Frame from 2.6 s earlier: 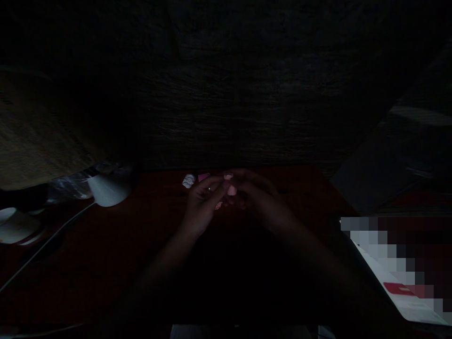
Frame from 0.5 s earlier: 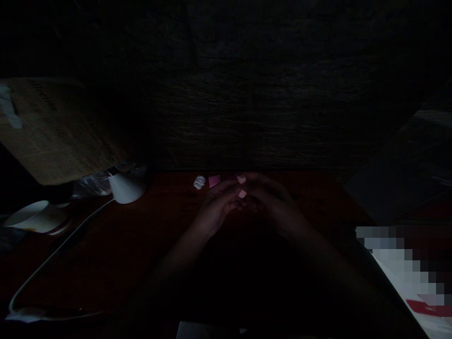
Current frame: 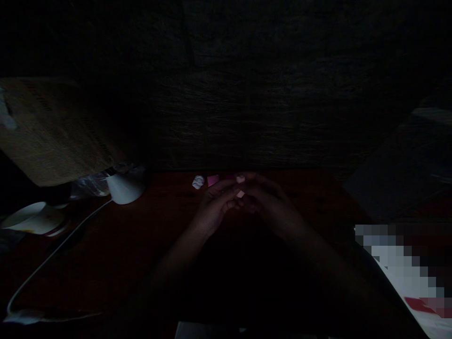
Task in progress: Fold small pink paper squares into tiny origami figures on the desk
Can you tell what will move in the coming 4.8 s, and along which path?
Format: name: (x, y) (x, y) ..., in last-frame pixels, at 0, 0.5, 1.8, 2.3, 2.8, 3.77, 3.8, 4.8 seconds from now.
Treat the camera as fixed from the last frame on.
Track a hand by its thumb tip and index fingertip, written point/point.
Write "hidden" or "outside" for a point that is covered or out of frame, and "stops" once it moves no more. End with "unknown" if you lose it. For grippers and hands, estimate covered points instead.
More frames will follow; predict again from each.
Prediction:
small light pink folded paper figure: (241, 187) (241, 187) (241, 186) (239, 186) (239, 186) (244, 178) stops

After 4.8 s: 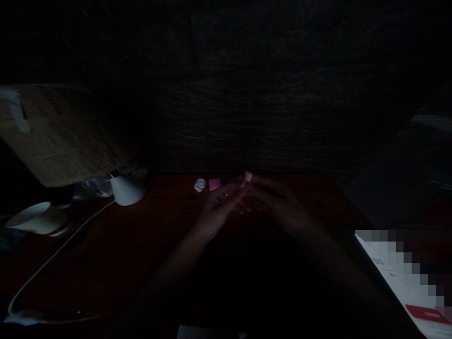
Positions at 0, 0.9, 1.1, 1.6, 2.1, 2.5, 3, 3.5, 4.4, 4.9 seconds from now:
small light pink folded paper figure: (247, 179) (246, 180) (247, 179) (246, 178) (249, 185) (248, 185) (245, 184) (245, 186) (245, 187) (248, 191)
left hand: (250, 189)/(253, 190) (245, 191)/(243, 185) (246, 191)/(243, 187) (244, 189)/(242, 184) (250, 195)/(249, 183) (249, 199)/(253, 191) (248, 200)/(253, 193) (248, 201)/(253, 197) (249, 205)/(254, 202) (255, 209)/(241, 192)
right hand: (242, 184)/(235, 182) (242, 186)/(237, 182) (242, 186)/(238, 180) (246, 184)/(240, 181) (251, 185)/(249, 185) (249, 188)/(245, 186) (249, 189)/(244, 189) (248, 194)/(240, 189) (249, 196)/(241, 190) (249, 194)/(240, 185)

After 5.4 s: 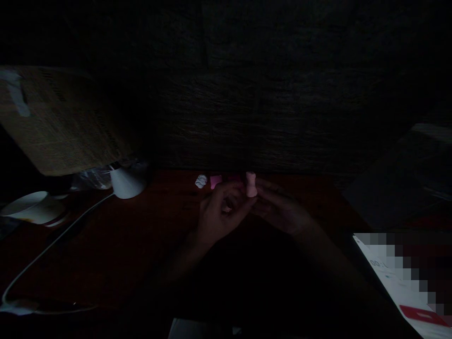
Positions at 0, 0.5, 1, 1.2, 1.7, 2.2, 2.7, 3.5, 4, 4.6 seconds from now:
small light pink folded paper figure: (251, 185) (250, 180) (250, 176) (249, 177) (245, 178) (246, 178) (246, 179) (244, 175) stops
left hand: (253, 198)/(245, 189) (252, 195)/(250, 187) (248, 185)/(250, 180) (248, 184)/(249, 180) (248, 182)/(246, 183) (245, 181)/(246, 185) (248, 182)/(247, 187) (247, 180)/(247, 183) (248, 183)/(249, 180) (246, 179)/(246, 181)
right hand: (255, 189)/(247, 182) (248, 185)/(246, 183) (250, 184)/(247, 178) (249, 183)/(245, 178) (247, 184)/(243, 179) (248, 182)/(244, 179) (247, 182)/(244, 181) (248, 183)/(241, 179) (248, 184)/(243, 177) (243, 187)/(242, 179)

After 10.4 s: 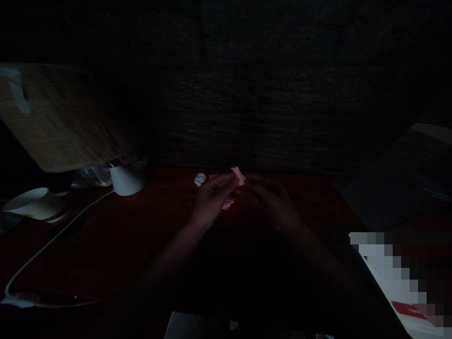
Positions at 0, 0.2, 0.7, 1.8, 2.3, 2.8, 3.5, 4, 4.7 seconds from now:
small light pink folded paper figure: (239, 176) (238, 176) (242, 182) (241, 185) (240, 186) (241, 186) (240, 176) stops
left hand: (239, 181)/(239, 178) (239, 178)/(238, 178) (241, 180)/(241, 183) (239, 178)/(240, 189) (243, 180)/(241, 190) (241, 179)/(241, 189) (240, 180)/(239, 180) (241, 180)/(241, 180) (240, 180)/(238, 178)

